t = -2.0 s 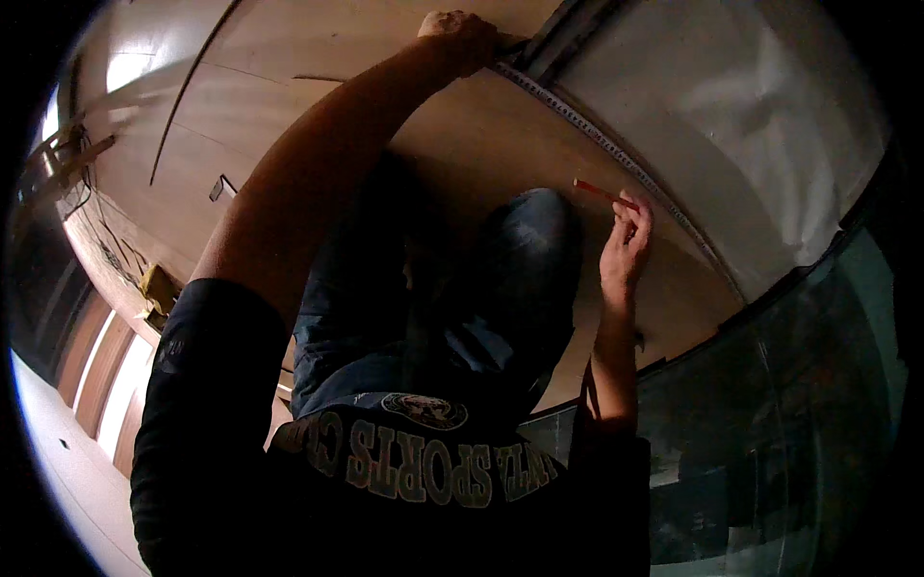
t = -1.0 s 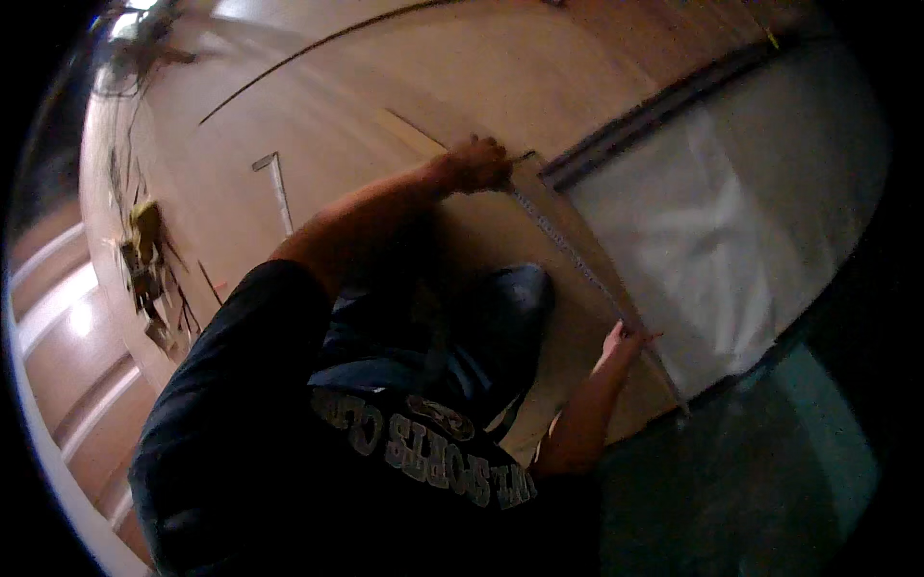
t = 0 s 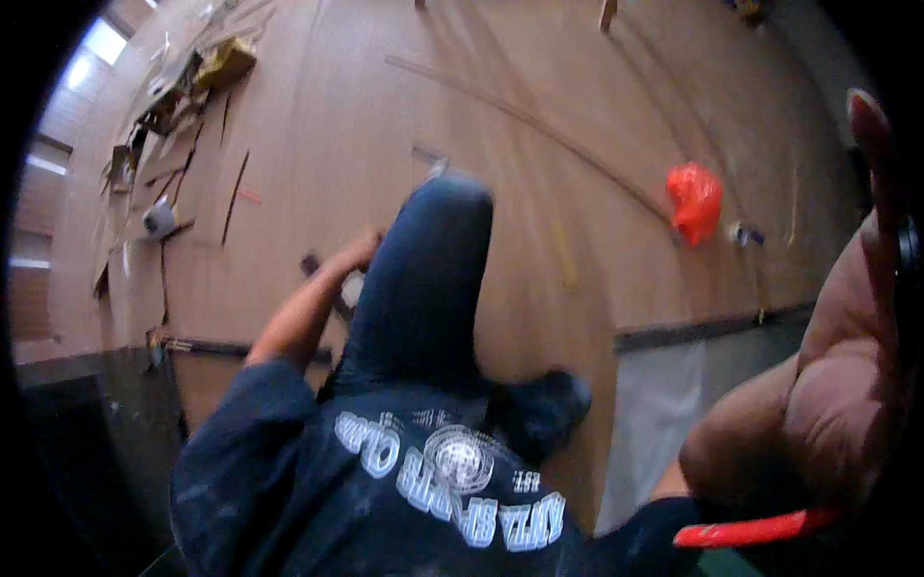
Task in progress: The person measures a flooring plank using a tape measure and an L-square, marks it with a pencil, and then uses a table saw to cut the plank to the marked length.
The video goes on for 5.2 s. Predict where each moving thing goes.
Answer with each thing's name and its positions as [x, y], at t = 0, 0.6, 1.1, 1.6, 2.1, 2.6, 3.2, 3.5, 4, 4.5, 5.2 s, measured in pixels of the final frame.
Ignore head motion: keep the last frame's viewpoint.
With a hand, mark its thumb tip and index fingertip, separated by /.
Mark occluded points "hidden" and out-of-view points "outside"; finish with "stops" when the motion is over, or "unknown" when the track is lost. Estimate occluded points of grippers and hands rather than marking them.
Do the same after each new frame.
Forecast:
orange tape measure: [481, 283] [432, 245] [306, 195] [245, 1] hidden hidden hidden hidden [362, 149] [345, 151] hidden
red carpenter pencil: [751, 529] hidden outside [626, 36] [587, 35] [599, 41] outside outside outside outside outside
metal L-square: [436, 164] [436, 164] [436, 164] [436, 164] [436, 164] [436, 164] [436, 164] [436, 164] [436, 164] [436, 164] [266, 85]
long wooden flooring plank: [541, 113] [541, 113] [541, 113] [541, 113] [541, 113] [523, 53] outside outside [368, 42] [371, 50] [407, 30]
left hand: [395, 251]/[389, 253] [435, 260]/[421, 250] [316, 196]/[308, 201] [261, 2]/[254, 14] [385, 225]/[367, 252] [406, 226]/[394, 256] [401, 155]/[395, 185] [392, 153]/[391, 177] [355, 143]/[352, 158] [291, 165]/[281, 153] [217, 96]/[217, 90]

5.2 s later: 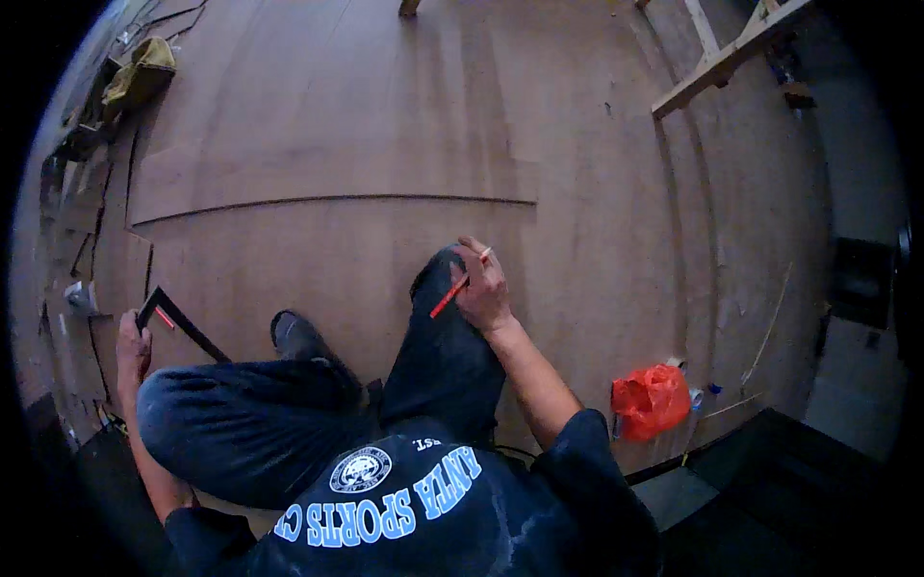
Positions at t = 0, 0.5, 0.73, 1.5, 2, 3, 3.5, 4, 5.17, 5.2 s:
red carpenter pencil: [452, 294] [520, 360] [562, 344] [567, 319] [565, 322] [576, 330] [565, 277] [531, 193] [532, 241] [532, 241]
metal L-square: [180, 320] [327, 123] [467, 138] [514, 169] [515, 175] [515, 190] [515, 197] [512, 200] [513, 216] [513, 216]
left hand: [141, 331]/[138, 315] [242, 132]/[245, 114] [428, 138]/[435, 119] [471, 240]/[477, 227] [479, 250]/[495, 227] [489, 265]/[511, 231] [491, 271]/[511, 238] [490, 279]/[509, 246] [489, 289]/[508, 256] [489, 289]/[508, 256]
right hand: [456, 267]/[459, 250] [516, 325]/[525, 306] [562, 318]/[574, 302] [565, 321]/[568, 314] [564, 327]/[566, 321] [565, 333]/[566, 325] [556, 288]/[553, 284] [526, 199]/[527, 193] [526, 240]/[524, 235] [527, 239]/[524, 234]

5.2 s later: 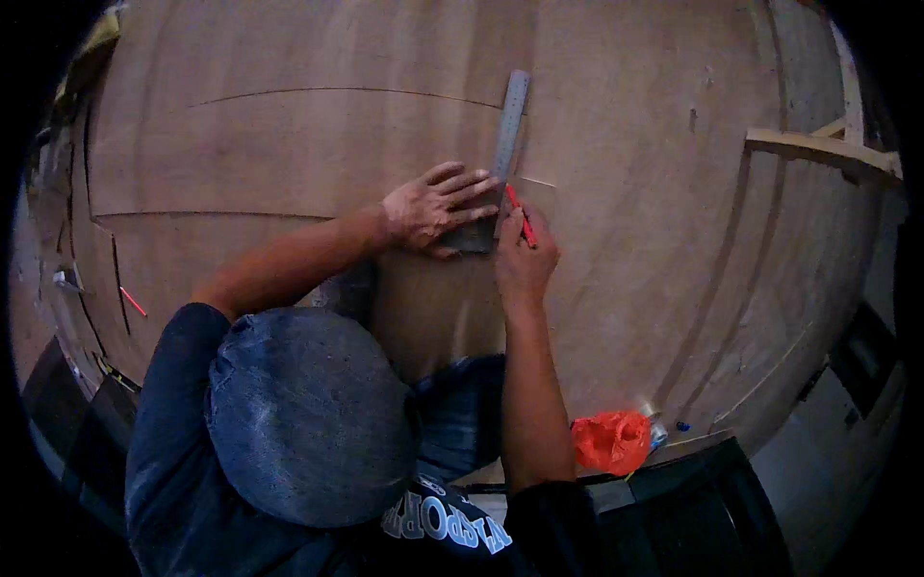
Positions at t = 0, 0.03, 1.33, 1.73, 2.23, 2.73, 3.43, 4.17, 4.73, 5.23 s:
red carpenter pencil: [521, 215] [522, 216] hidden [599, 237] [599, 237] [599, 237] [599, 237] hidden hidden hidden
metal L-square: [504, 156] [503, 156] [539, 308] [543, 297] [543, 297] [543, 297] [543, 297] hidden hidden hidden
long wooden flooring plank: [318, 151] [318, 151] [287, 164] [269, 128] [244, 110] [166, 158] [126, 266] [67, 267] hidden [39, 243]
left hand: [456, 254]/[494, 210] [456, 254]/[494, 210] [326, 218]/[330, 203] [250, 168]/[258, 180] [225, 150]/[236, 150] [161, 237]/[170, 219] [123, 353]/[121, 340] [86, 406]/[84, 398] unknown
right hand: [522, 198]/[522, 185] [523, 197]/[523, 184] [564, 233]/[598, 221] [567, 158]/[572, 173] [561, 173]/[541, 190] [629, 214]/[634, 183] unknown

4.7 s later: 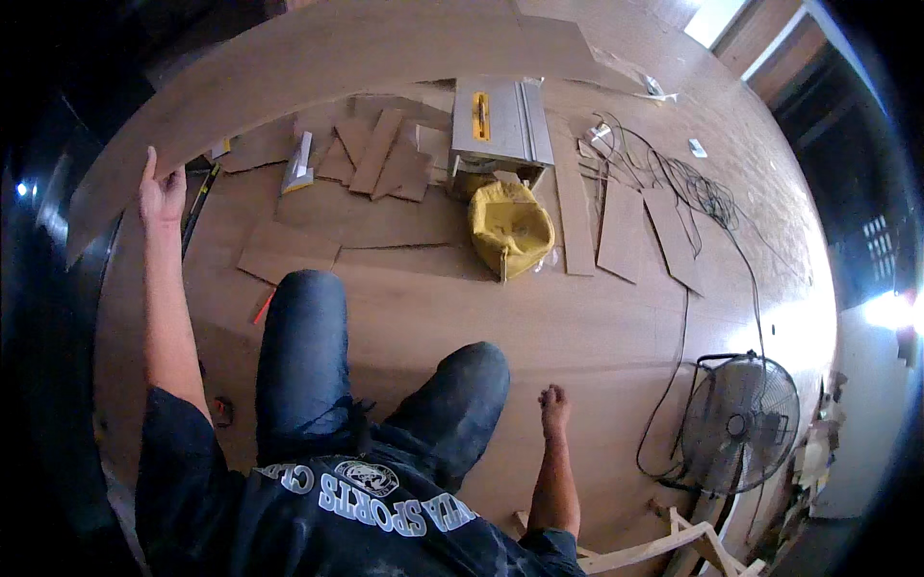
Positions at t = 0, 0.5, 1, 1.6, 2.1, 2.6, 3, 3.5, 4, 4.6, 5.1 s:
long wooden flooring plank: [318, 58] [345, 123] [354, 123] [353, 123] [375, 109] [381, 130] [382, 132] [384, 106] [401, 101] stops
left hand: [153, 154]/[164, 143] [244, 169]/[245, 167] [253, 171]/[254, 169] [266, 154]/[265, 153] [290, 135]/[292, 137] [293, 144]/[293, 145] [294, 142]/[294, 140] [316, 118]/[314, 120] [301, 116]/[301, 119] stops
right hand: [545, 390]/[544, 390] [508, 163]/[500, 171] [517, 178]/[508, 182] [490, 139]/[505, 138] [531, 131]/[541, 131] [510, 93]/[515, 96] [511, 97]/[512, 100] [511, 96]/[509, 94] stops

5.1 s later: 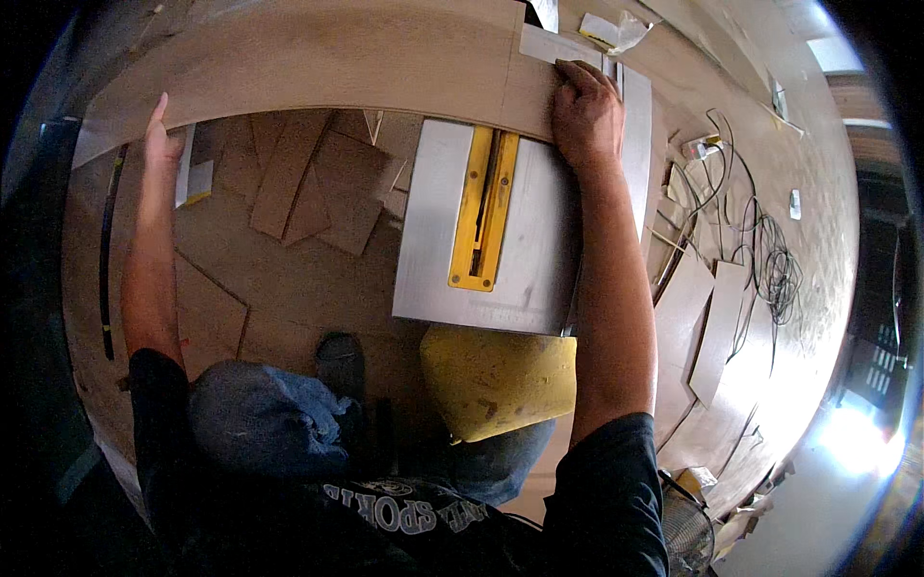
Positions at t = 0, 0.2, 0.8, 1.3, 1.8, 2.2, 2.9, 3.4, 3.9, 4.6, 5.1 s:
long wooden flooring plank: [325, 55] [322, 56] [324, 54] [323, 58] [320, 61] [317, 68] [309, 77] [302, 85] [297, 93] [283, 119] [281, 129]
left hand: [164, 93]/[176, 91] [163, 94]/[176, 92] [163, 94]/[175, 90] [163, 98]/[174, 93] [163, 101]/[175, 95] [164, 105]/[175, 99] [159, 114]/[172, 107] [158, 119]/[169, 113] [156, 128]/[168, 121] [152, 148]/[161, 142] [151, 154]/[162, 145]
right hand: [572, 85]/[563, 63] [570, 83]/[563, 63] [569, 85]/[561, 63] [569, 92]/[561, 69] [568, 95]/[561, 73] [568, 101]/[561, 82] [569, 117]/[560, 95] [568, 129]/[559, 106] [567, 141]/[561, 114] [561, 173]/[556, 143] [559, 185]/[553, 157]

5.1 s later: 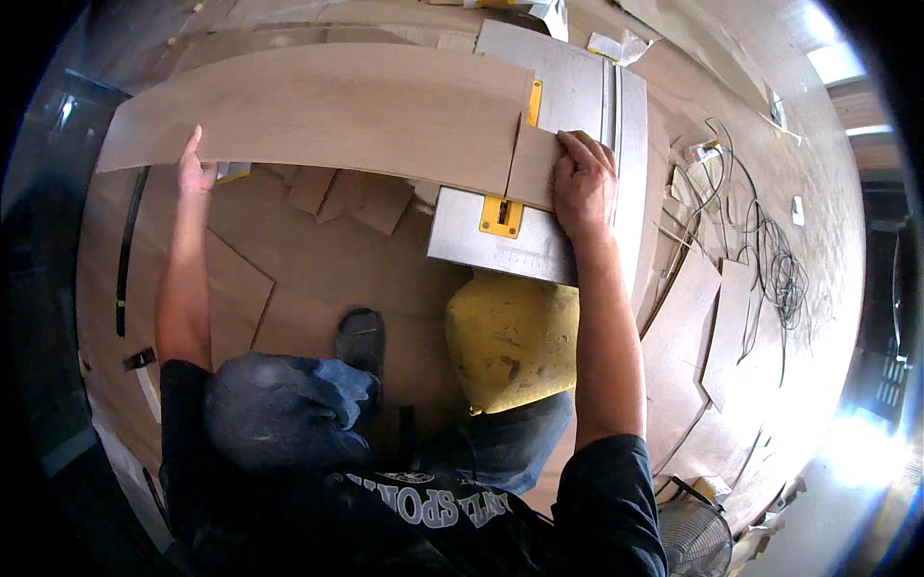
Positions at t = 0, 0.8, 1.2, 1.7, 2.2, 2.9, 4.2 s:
long wooden flooring plank: [332, 107] [319, 118] [317, 123] [314, 134] [313, 143] [312, 143] [263, 259]
small notched plank offcut: [536, 167] [532, 182] [532, 187] [530, 200] [527, 209] [525, 218] hidden
left hand: [197, 127]/[206, 123] [193, 135]/[202, 132] [193, 141]/[202, 136] [191, 151]/[198, 145] [190, 157]/[198, 152] [186, 164]/[195, 157] [115, 286]/[121, 279]
right hand: [571, 158]/[565, 136] [569, 171]/[565, 149] [571, 176]/[564, 153] [567, 186]/[561, 166] [567, 194]/[561, 175] [564, 207]/[559, 183] [606, 56]/[616, 63]

